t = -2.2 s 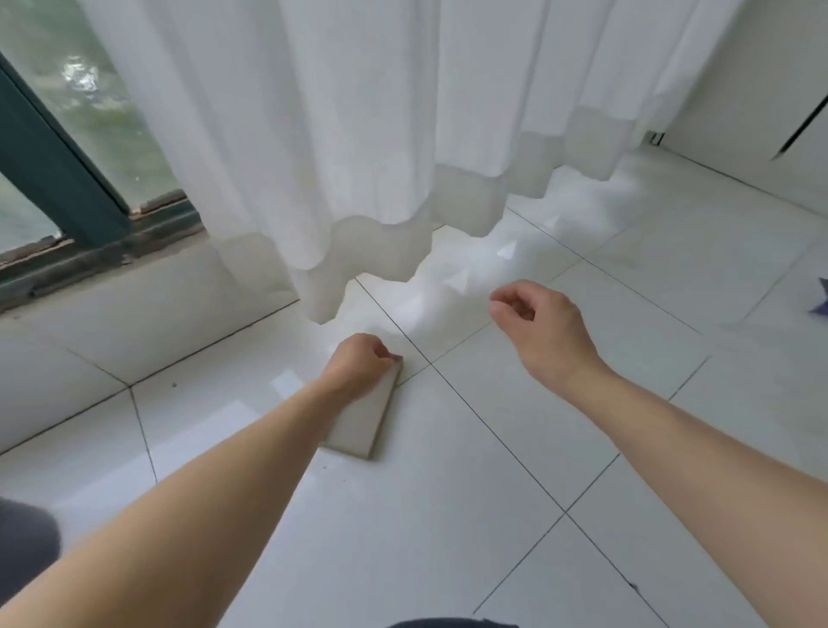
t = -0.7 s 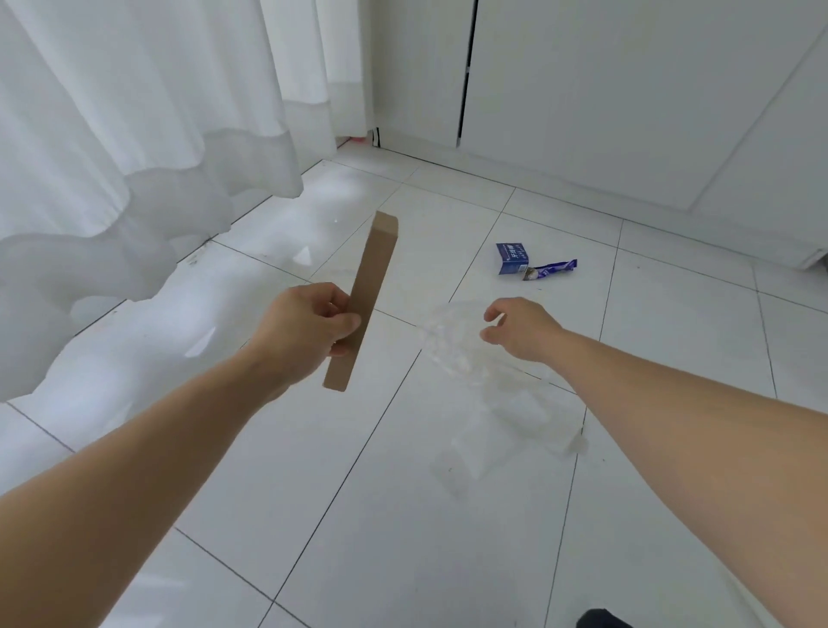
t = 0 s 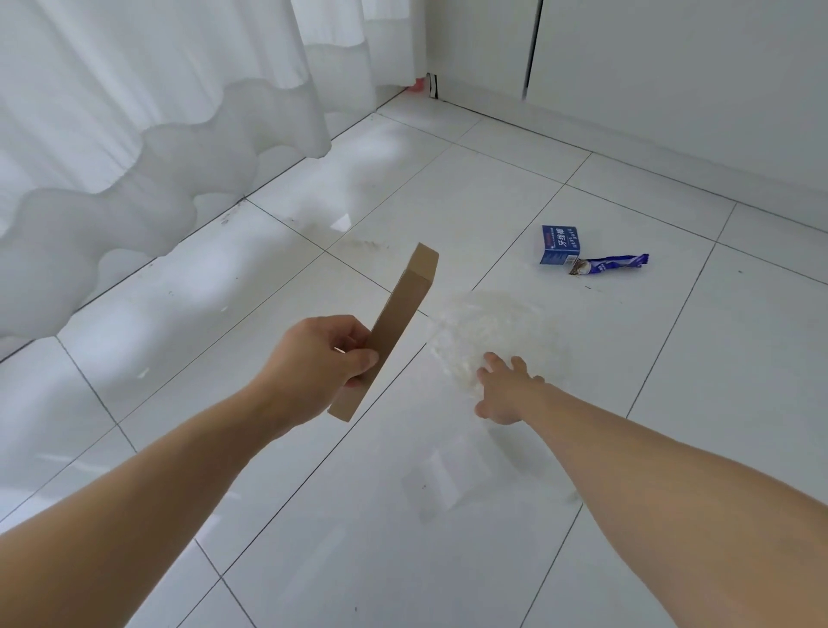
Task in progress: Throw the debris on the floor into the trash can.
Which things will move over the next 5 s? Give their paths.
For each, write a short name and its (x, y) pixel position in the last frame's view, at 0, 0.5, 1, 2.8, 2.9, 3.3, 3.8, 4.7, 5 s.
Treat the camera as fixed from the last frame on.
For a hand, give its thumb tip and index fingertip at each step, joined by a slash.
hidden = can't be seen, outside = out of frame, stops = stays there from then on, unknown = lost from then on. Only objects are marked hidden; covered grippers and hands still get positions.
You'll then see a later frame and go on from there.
brown cardboard box: (386, 331) (281, 306) outside hidden outside outside hidden hidden hidden
crumpled clear plastic bag: (492, 337) (433, 317) outside hidden outside outside hidden hidden hidden
left hand: (372, 351)/(378, 355) (277, 332)/(286, 334) outside outside outside outside unknown
right hand: (485, 400)/(481, 373) (458, 287)/(443, 274) outside unknown

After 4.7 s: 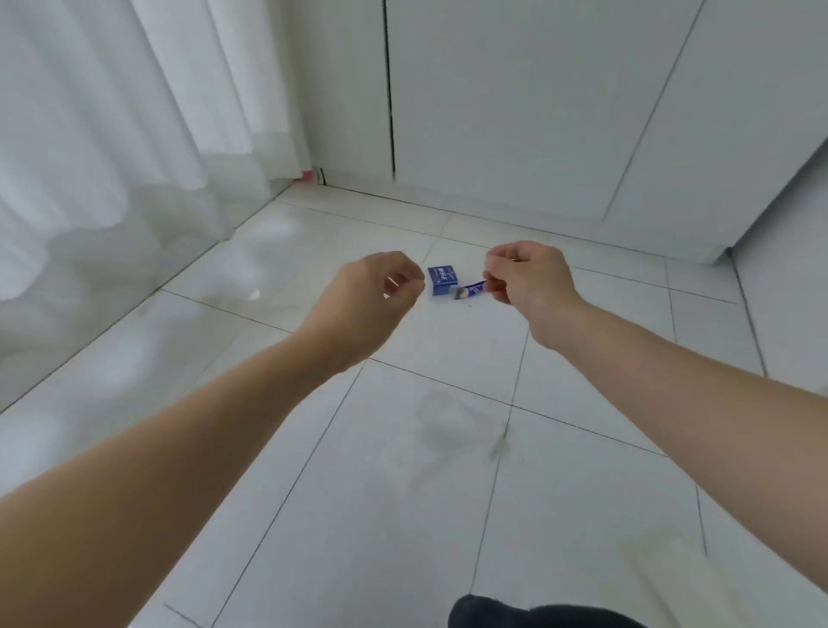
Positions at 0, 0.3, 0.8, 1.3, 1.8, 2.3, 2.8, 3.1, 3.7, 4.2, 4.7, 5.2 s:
white packaging tray: (686, 583) (686, 583) (686, 583) (716, 626) (560, 290) (541, 223) (518, 243) (524, 248) (465, 200) (243, 139) hidden hidden
small blue carton: (442, 280) (442, 280) (442, 280) (442, 280) (442, 280) (442, 280) (452, 277) (449, 285) (391, 214) (105, 204) hidden hidden
left hand: (419, 276)/(427, 282) (526, 317)/(530, 321) (596, 381)/(595, 386) (607, 402)/(606, 407) (496, 314)/(500, 318) (443, 274)/(443, 271) (456, 290)/(449, 266) (446, 296)/(441, 269) (410, 212)/(386, 197) (141, 193)/(85, 166) unknown
right hand: (493, 266)/(485, 263) (583, 335)/(577, 330) (646, 535)/(655, 516) (693, 537)/(668, 531) (594, 306)/(595, 300) (553, 267)/(562, 260) (525, 284)/(532, 281) (532, 285)/(539, 284) (476, 246)/(481, 241) (293, 208)/(302, 199) outside unknown

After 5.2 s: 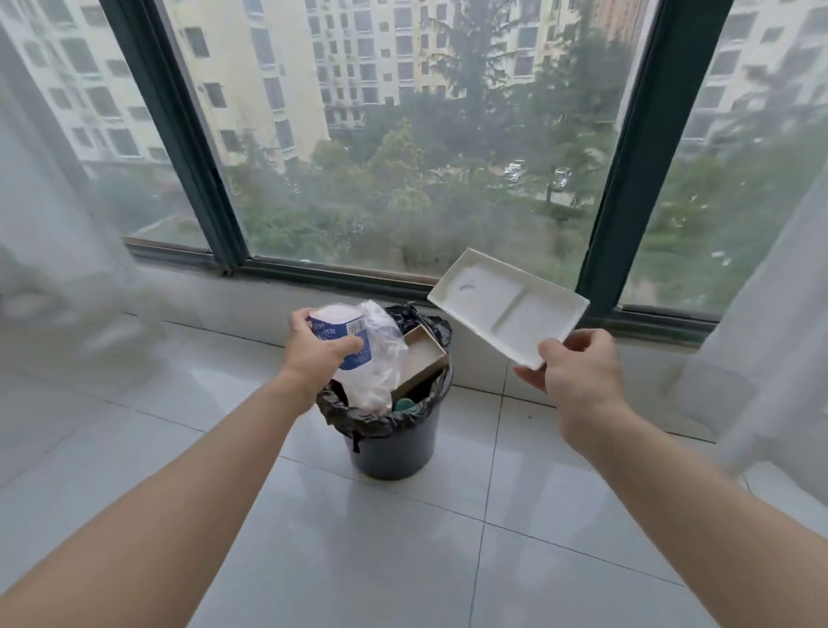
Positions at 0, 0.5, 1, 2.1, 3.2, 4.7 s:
white packaging tray: (507, 307) (424, 325) (363, 337) (375, 367) stops
small blue carton: (340, 337) (358, 364) (336, 369) hidden hidden hidden
left hand: (360, 345)/(319, 314) (368, 371)/(337, 340) (344, 377)/(343, 357) (490, 350)/(513, 347) unknown
right hand: (546, 341)/(556, 334) (469, 343)/(477, 340) (414, 344)/(413, 344) (549, 352)/(540, 354) unknown

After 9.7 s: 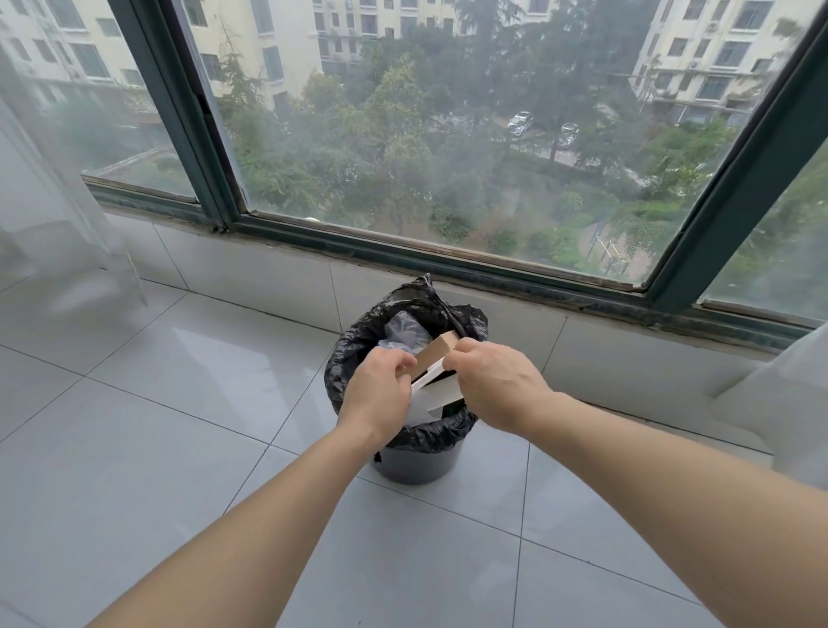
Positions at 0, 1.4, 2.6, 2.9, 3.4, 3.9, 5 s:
brown cardboard box: (435, 354) (435, 354) (544, 207) hidden hidden hidden outside
crumpled clear plastic bag: (404, 333) (404, 333) (429, 234) hidden hidden hidden outside
white packaging tray: (432, 375) (440, 374) (604, 189) hidden hidden hidden outside
small blue carton: hidden (382, 375) (476, 274) hidden hidden hidden outside
translucent plastic sheet: (437, 398) (445, 398) (646, 203) hidden hidden hidden outside
trash can with black liner: (411, 401) (408, 403) (453, 326) (569, 29) hidden hidden (146, 45)
left hand: (403, 367)/(417, 358) (353, 411)/(360, 397) (377, 279)/(348, 280) unknown
right hand: (467, 368)/(447, 364) (446, 413)/(441, 430) (722, 196)/(685, 195) unknown

